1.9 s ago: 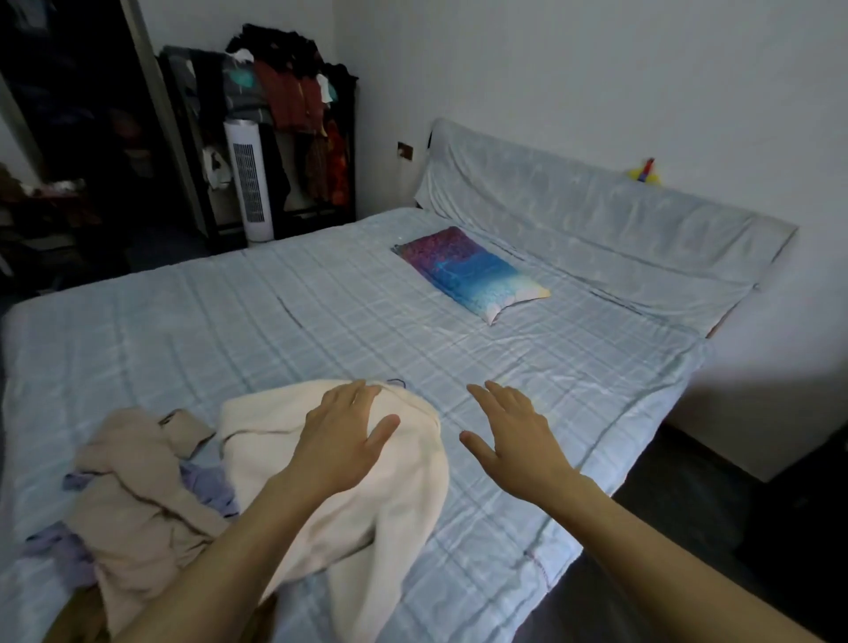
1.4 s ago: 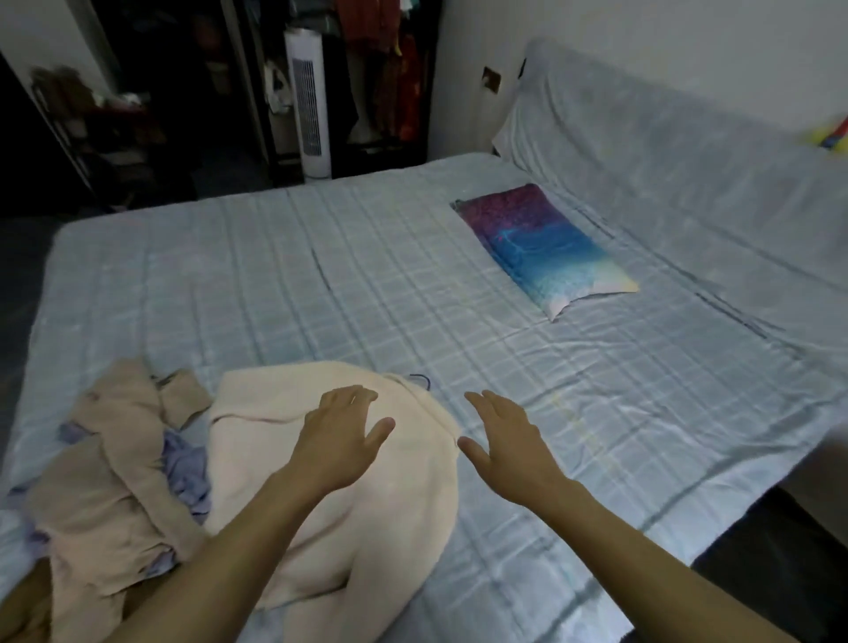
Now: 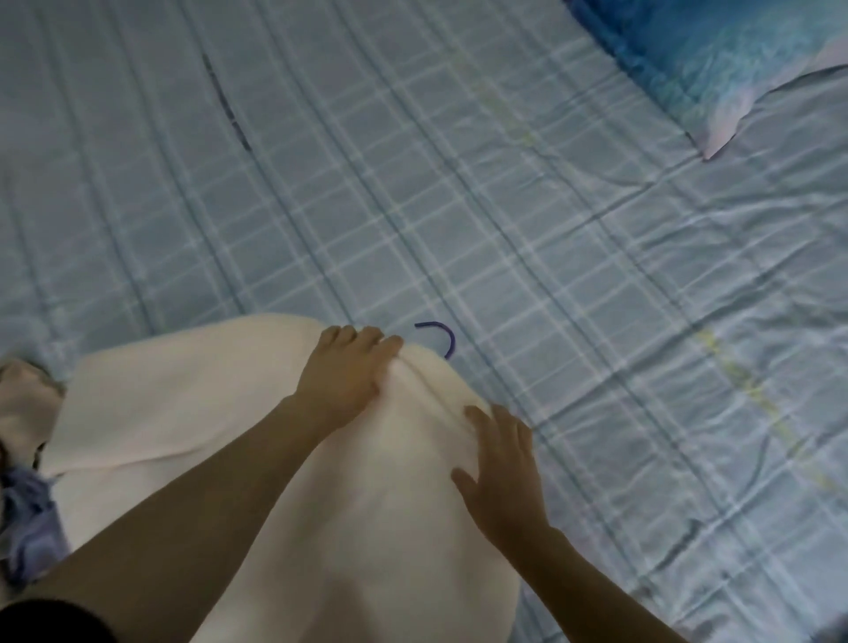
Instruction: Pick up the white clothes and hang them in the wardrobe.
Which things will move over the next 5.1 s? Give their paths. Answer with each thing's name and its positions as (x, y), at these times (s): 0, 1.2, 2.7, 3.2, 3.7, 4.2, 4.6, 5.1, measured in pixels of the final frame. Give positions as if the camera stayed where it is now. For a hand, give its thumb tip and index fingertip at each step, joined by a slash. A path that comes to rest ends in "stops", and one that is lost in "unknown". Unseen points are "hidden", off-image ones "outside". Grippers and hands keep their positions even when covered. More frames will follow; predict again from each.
white jacket on a purple hanger: (344, 491) outside hidden hidden hidden hidden hidden hidden
left hand: (372, 380)/(398, 338) (121, 517)/(76, 482) unknown
right hand: (452, 467)/(468, 408) (413, 613)/(437, 521) unknown

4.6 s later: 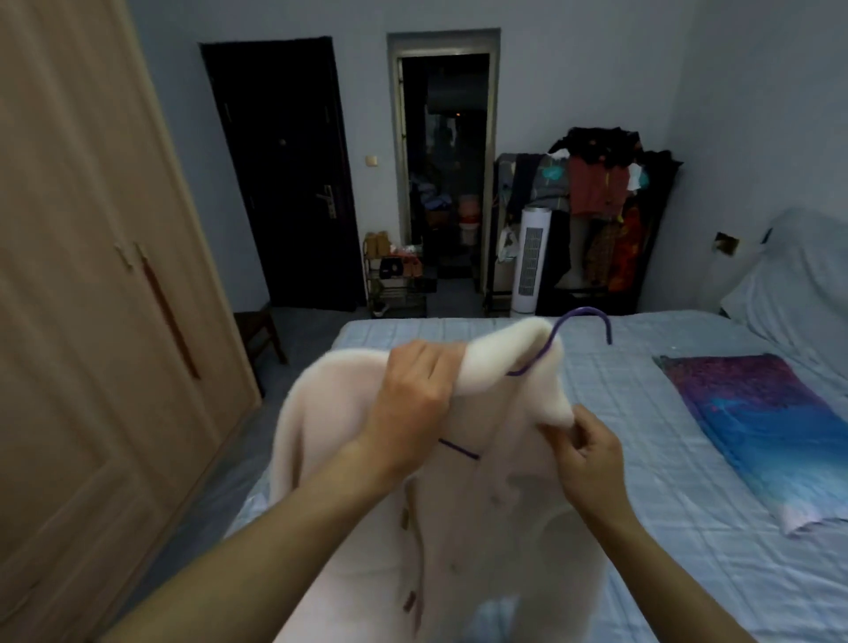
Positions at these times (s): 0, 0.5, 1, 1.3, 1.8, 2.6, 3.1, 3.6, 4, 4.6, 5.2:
white jacket on a purple hanger: (444, 510) (498, 480) (512, 477) (512, 489) (502, 488) (531, 494) (520, 503) (511, 522) (494, 519) (421, 518) hidden
left hand: (451, 379)/(457, 356) (384, 366)/(389, 328) (423, 339)/(421, 336) (441, 356)/(442, 354) (460, 346)/(452, 357) (487, 367)/(493, 343) (520, 416)/(561, 336) (482, 413)/(507, 392) (476, 422)/(492, 410) (385, 444)/(406, 384) unknown
right hand: (540, 420)/(553, 438) (606, 411)/(615, 423) (626, 420)/(632, 431) (618, 425)/(625, 435) (613, 420)/(622, 434) (611, 430)/(620, 441) (606, 414)/(611, 412) (555, 418)/(549, 378) (525, 424)/(514, 394) (450, 382)/(438, 359) outside

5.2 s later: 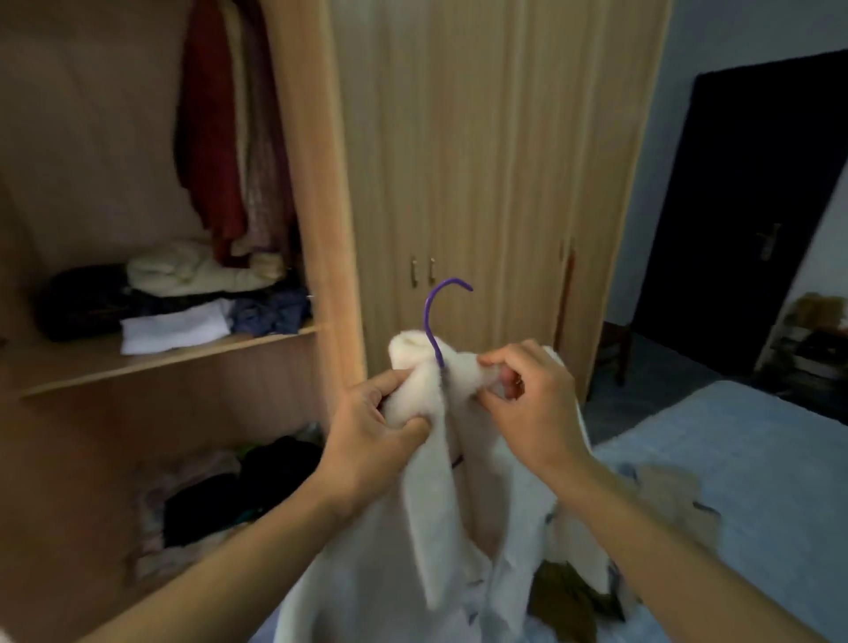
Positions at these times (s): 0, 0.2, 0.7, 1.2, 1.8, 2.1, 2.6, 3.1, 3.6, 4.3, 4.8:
white jacket on a purple hanger: (444, 517) (246, 514) (5, 493) (144, 428) (199, 340) (161, 309) (148, 245) (136, 188) (89, 128) (112, 86) (159, 51)
left hand: (425, 419)/(443, 384) (256, 425)/(269, 400) (119, 419)/(111, 397) (147, 404)/(154, 359) (148, 340)/(129, 303) (147, 299)/(143, 278) (116, 228)/(123, 219) (84, 162)/(85, 156) (33, 80)/(26, 69) (50, 30)/(51, 20) outside
right hand: (485, 392)/(484, 368) (289, 427)/(300, 361) (42, 422)/(92, 434) (169, 365)/(174, 367) (180, 312)/(179, 290) (172, 275)/(167, 255) (183, 222)/(185, 204) (179, 170)/(177, 159) (130, 93)/(121, 76) (123, 23)/(116, 14) outside

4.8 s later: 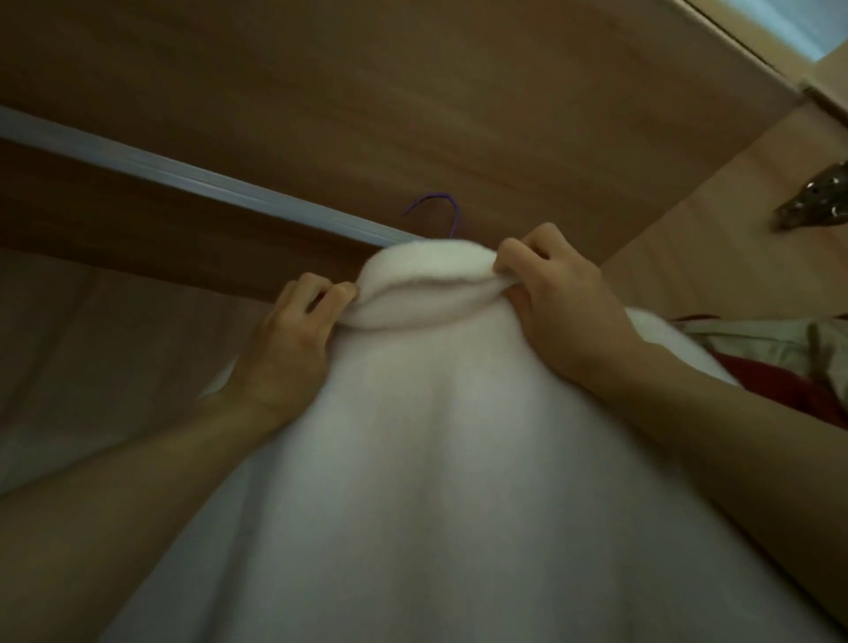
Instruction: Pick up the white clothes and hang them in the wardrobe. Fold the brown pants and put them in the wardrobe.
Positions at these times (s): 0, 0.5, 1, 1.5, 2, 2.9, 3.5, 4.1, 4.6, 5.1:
white jacket on a purple hanger: (444, 464) (490, 523) (479, 575) (581, 589) outside outside outside hidden hidden hidden
left hand: (323, 320)/(348, 287) (371, 396)/(372, 361) (393, 468)/(344, 400) (508, 544)/(450, 471) outside/(474, 568) outside unknown
right hand: (509, 282)/(507, 272) (514, 332)/(507, 317) (481, 437)/(488, 332) (616, 519)/(593, 393) outside/(586, 551) outside unknown

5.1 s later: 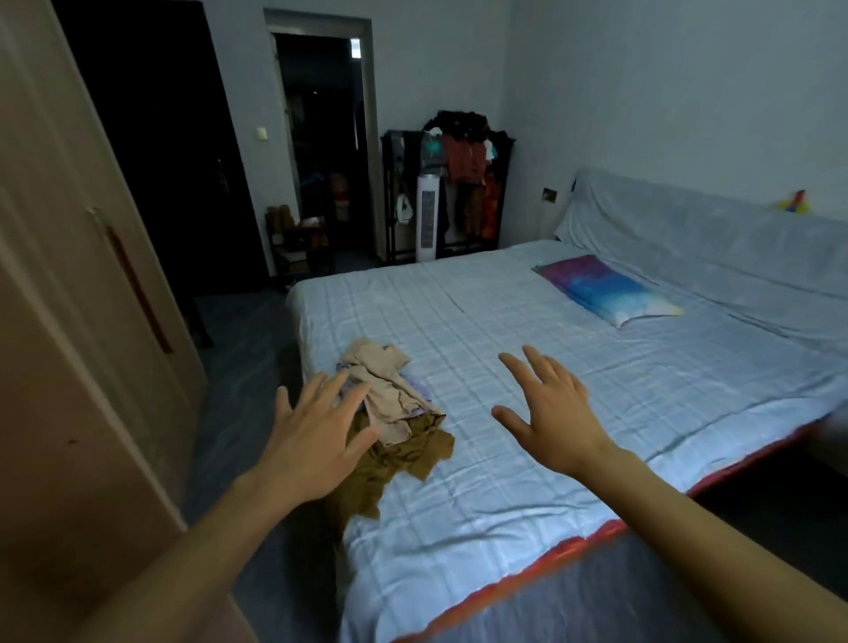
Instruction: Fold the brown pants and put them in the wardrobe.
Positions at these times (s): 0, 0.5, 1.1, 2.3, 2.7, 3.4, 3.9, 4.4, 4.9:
brown pants: (391, 464) (391, 464) (391, 464) (364, 488) (365, 485) (424, 409) (417, 388) (427, 381) (454, 387)
left hand: (378, 422)/(367, 377) (476, 436)/(453, 406) (433, 408)/(414, 391) (440, 478)/(423, 465) (420, 458)/(418, 448) (428, 327)/(428, 324) (450, 293)/(449, 285) (489, 308)/(488, 283) (542, 325)/(548, 290)
right hand: (494, 405)/(505, 351) (562, 420)/(565, 378) (491, 402)/(490, 377) (451, 451)/(436, 432) (441, 437)/(435, 435) (446, 348)/(447, 343) (474, 317)/(472, 313) (494, 281)/(491, 276) (542, 268)/(542, 265)

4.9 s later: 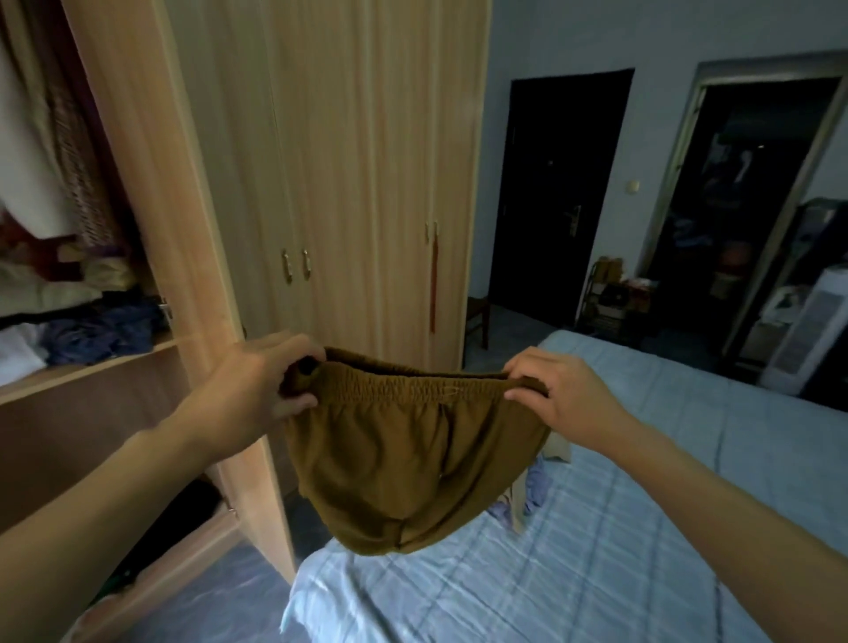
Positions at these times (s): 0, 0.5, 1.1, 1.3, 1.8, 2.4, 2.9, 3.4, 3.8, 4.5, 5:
brown pants: (404, 457) (377, 499) (268, 530) (206, 549) (193, 589) (183, 628) (203, 629) (245, 611) (251, 577) (244, 633) (298, 595)
left hand: (319, 406)/(329, 372) (290, 352)/(269, 341) outside outside outside outside outside outside (17, 511)/(0, 510) (226, 441)/(215, 448) (222, 500)/(174, 423)
right hand: (505, 392)/(510, 388) (511, 444)/(531, 450) (403, 291)/(411, 296) (378, 260)/(387, 261) (335, 309)/(359, 301) (343, 465)/(345, 448) (351, 419)/(373, 401) (377, 401)/(369, 399) (349, 383)/(356, 382) (235, 445)/(238, 436) (280, 439)/(270, 416)

